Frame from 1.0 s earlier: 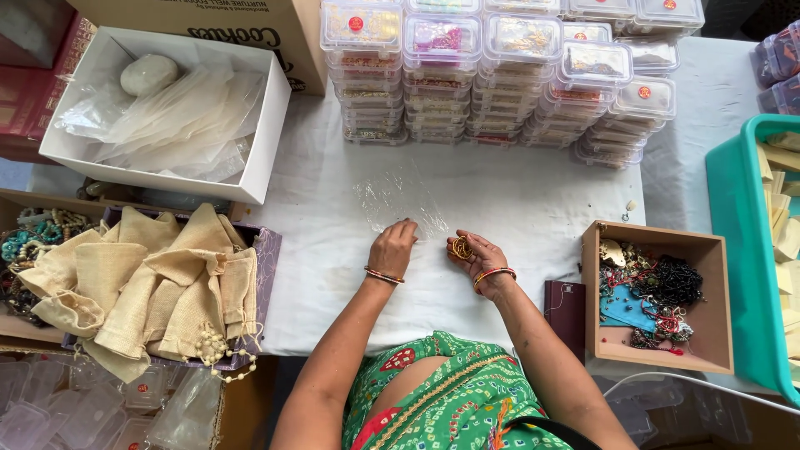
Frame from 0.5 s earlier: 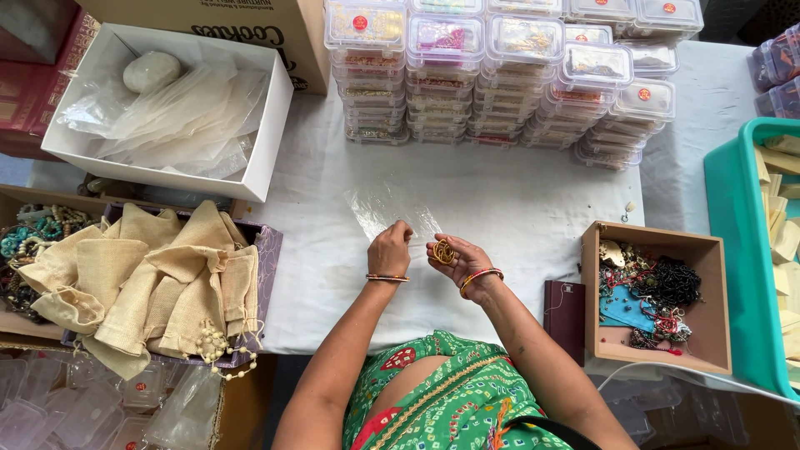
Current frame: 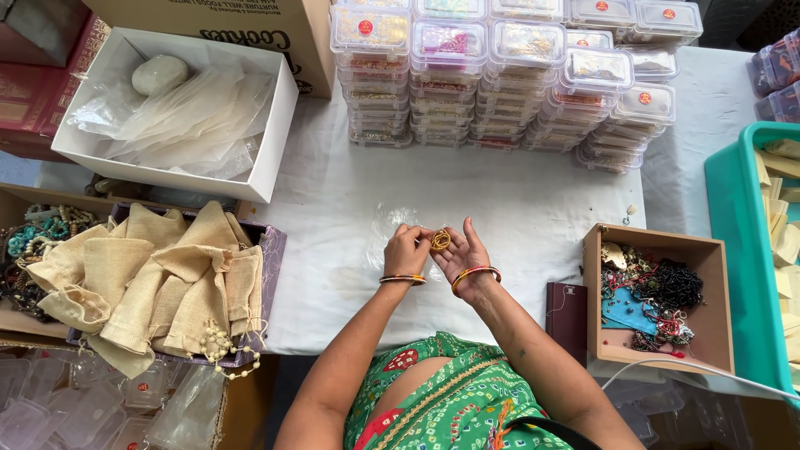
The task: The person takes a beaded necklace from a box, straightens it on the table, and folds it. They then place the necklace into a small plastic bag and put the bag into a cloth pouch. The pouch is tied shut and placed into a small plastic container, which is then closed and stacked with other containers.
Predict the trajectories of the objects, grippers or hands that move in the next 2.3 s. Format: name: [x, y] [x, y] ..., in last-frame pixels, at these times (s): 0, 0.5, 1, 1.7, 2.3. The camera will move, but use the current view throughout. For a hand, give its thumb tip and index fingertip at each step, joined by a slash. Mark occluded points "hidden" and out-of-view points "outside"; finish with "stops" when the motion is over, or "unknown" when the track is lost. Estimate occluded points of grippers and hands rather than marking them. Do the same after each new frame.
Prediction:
coiled gold beaded necklace: [440, 240] [436, 243] hidden hidden [423, 244]
small clear plastic bag: [398, 228] [392, 239] [441, 233] [441, 236] [446, 221]
left hand: [427, 237]/[430, 234] [434, 246]/[433, 241] [438, 237]/[428, 232] [406, 250]/[416, 208] [416, 231]/[426, 228]
right hand: [469, 220]/[442, 228] [454, 248]/[453, 235] [447, 247]/[447, 226] [470, 229]/[468, 221] [483, 229]/[486, 217]

